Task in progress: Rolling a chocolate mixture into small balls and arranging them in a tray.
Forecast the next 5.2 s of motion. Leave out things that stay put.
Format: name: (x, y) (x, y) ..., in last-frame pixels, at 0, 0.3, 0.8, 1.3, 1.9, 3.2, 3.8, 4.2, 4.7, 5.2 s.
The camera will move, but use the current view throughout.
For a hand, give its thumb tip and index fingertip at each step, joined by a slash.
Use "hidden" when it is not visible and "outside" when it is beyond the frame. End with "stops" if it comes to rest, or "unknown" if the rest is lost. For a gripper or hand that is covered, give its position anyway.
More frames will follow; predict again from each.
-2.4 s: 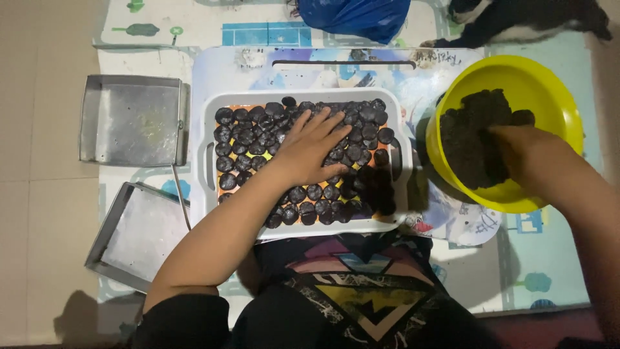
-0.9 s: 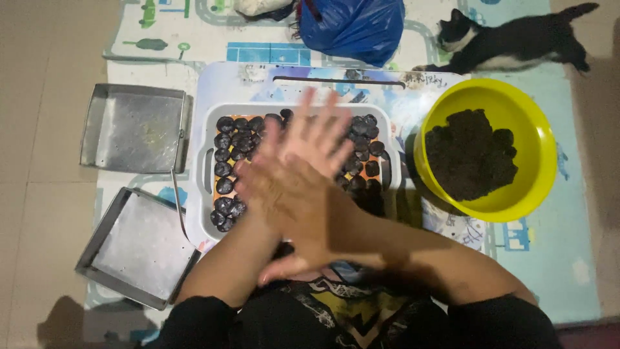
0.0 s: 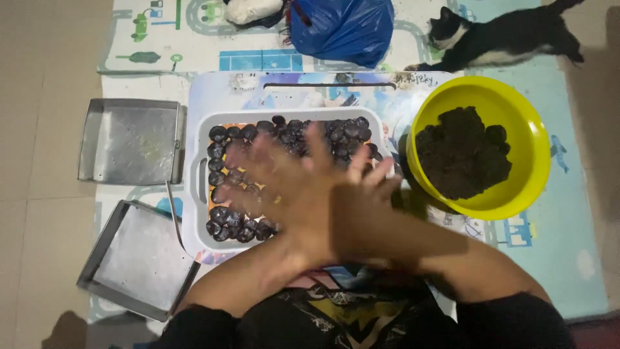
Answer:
small chocolate dough ball: hidden hidden hidden hidden hidden (318, 201) (325, 194) (330, 198) (334, 203) (378, 227)
left hand: (278, 198)/(325, 134) (299, 161)/(345, 146) (247, 153)/(317, 129) (244, 154)/(313, 123) (246, 188)/(303, 146) (321, 202)/(325, 193) (318, 198)/(323, 183) (326, 206)/(325, 197) (328, 206)/(328, 199) (327, 229)/(327, 207)
right hand: (265, 281)/(226, 179) (275, 269)/(248, 169) (262, 287)/(235, 207) (276, 258)/(241, 173) (285, 261)/(269, 162) (324, 221)/(326, 185) (332, 209)/(334, 183) (337, 207)/(336, 197) (336, 210)/(333, 197) (385, 238)/(380, 226)

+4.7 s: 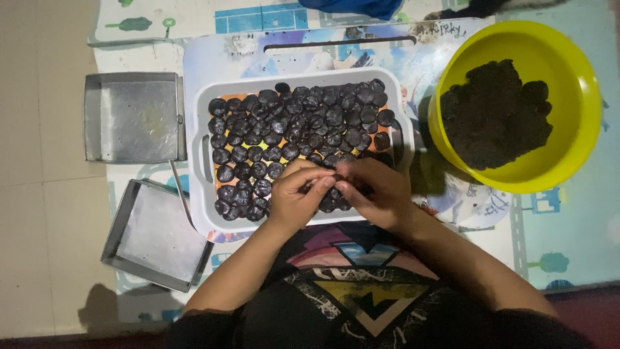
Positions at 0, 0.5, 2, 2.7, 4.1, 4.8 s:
small chocolate dough ball: (338, 177) (389, 200) (392, 189) (392, 189) hidden hidden
yellow bowl of chocolate mixture: (516, 107) (516, 107) (507, 106) (515, 117) (508, 133) (502, 130)
left hand: (333, 179)/(333, 171) (332, 205)/(331, 181) (279, 190)/(242, 146) (276, 187)/(238, 145) (225, 161)/(172, 137) (250, 150)/(195, 120)
right hand: (341, 186)/(338, 172) (397, 212)/(392, 199) (534, 124)/(519, 72) (564, 121)/(552, 101) (552, 121)/(570, 76) (542, 119)/(541, 98)

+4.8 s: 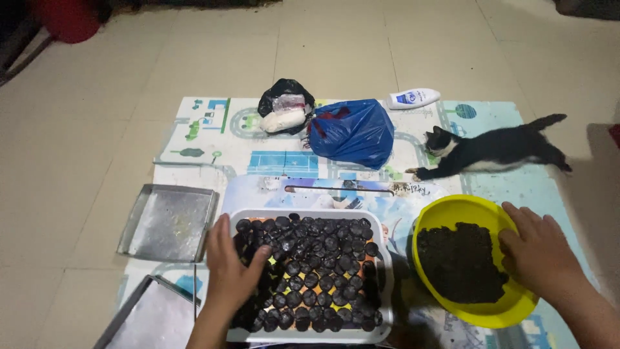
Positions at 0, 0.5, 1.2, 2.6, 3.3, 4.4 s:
left hand: (264, 248)/(225, 217) (312, 250)/(342, 235) (291, 238)/(342, 224) (279, 222)/(334, 209) (262, 219)/(317, 195) (288, 218)/(345, 212)
right hand: (510, 256)/(505, 238) (352, 276)/(349, 263) (287, 276)/(295, 217) (262, 310)/(258, 236) (256, 326)/(236, 259) (277, 287)/(278, 212)

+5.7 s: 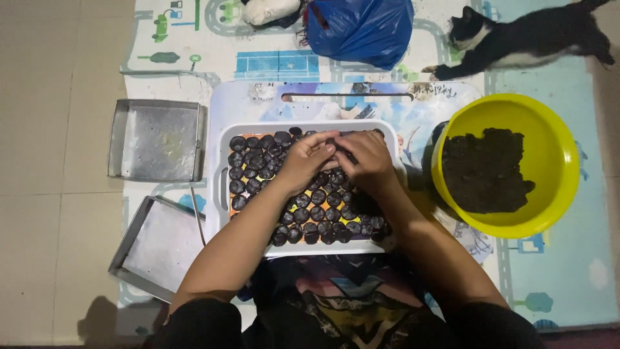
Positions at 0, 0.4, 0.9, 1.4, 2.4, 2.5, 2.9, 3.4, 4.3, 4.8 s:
small chocolate dough ball: (331, 143) (334, 157) (337, 177) (341, 198) (335, 204) (335, 204) (333, 205) (335, 208) stops
left hand: (331, 147)/(334, 134) (330, 156)/(335, 143) (323, 206)/(332, 210) (340, 200)/(346, 176) (338, 208)/(341, 205) (341, 208)/(343, 205) (332, 196)/(342, 190) (334, 205)/(341, 199) (342, 214)/(344, 208) (338, 212)/(338, 197)
right hand: (336, 152)/(337, 142) (368, 173)/(373, 167) (564, 191)/(566, 141) (347, 209)/(347, 199) (340, 214)/(336, 193) (336, 217)/(332, 200) (333, 209)/(330, 195) (336, 216)/(335, 198) (335, 229)/(337, 199) (344, 219)/(342, 200)

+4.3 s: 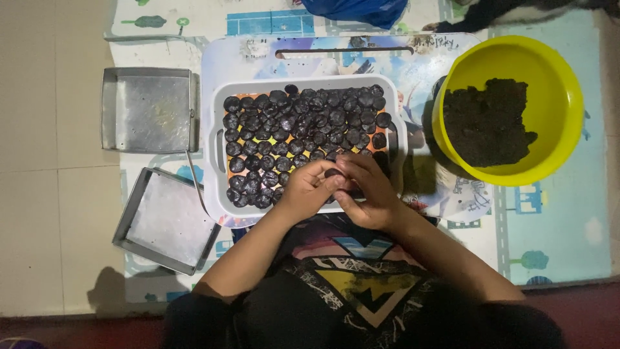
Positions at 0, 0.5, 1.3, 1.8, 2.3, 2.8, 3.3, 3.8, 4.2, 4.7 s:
left hand: (342, 178)/(344, 172) (339, 176)/(338, 160) (342, 177)/(341, 168) (339, 178)/(340, 168) (337, 171)/(339, 160) (337, 173)/(337, 163) (342, 180)/(341, 164) (337, 175)/(340, 161) (338, 175)/(338, 158) (332, 168)/(331, 148)
right hand: (336, 193)/(337, 161) (346, 182)/(343, 162) (349, 179)/(346, 169) (344, 179)/(342, 167) (343, 178)/(344, 167) (340, 175)/(338, 164) (337, 177)/(341, 167) (340, 183)/(344, 178) (345, 177)/(343, 162) (342, 178)/(341, 166)

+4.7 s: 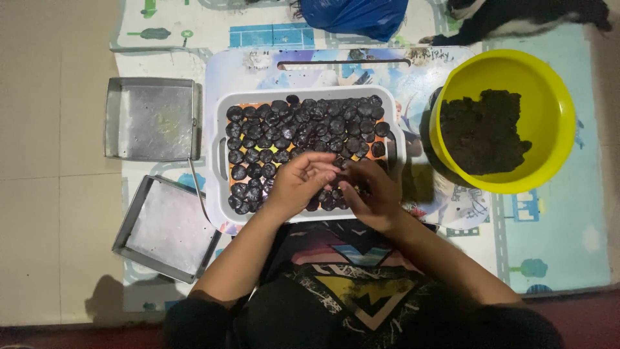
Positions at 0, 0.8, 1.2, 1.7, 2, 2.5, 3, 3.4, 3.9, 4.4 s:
small chocolate dough ball: (342, 175) (341, 180) (313, 157) (333, 170) (345, 177) (336, 173) stops
left hand: (332, 174)/(331, 154) (340, 187)/(342, 174) (312, 162)/(316, 142) (333, 177)/(335, 171) (339, 180)/(341, 169) (335, 177)/(333, 162) (334, 185)/(332, 156) (335, 182)/(334, 158) (335, 180)/(333, 166) (335, 179)/(335, 166)
right hand: (342, 183)/(341, 171) (342, 185)/(344, 177) (466, 127)/(469, 110) (465, 137)/(475, 116) (363, 175)/(357, 174) (344, 183)/(343, 175) (338, 188)/(333, 178) (342, 188)/(338, 174) (345, 183)/(343, 173) (345, 178)/(343, 170)

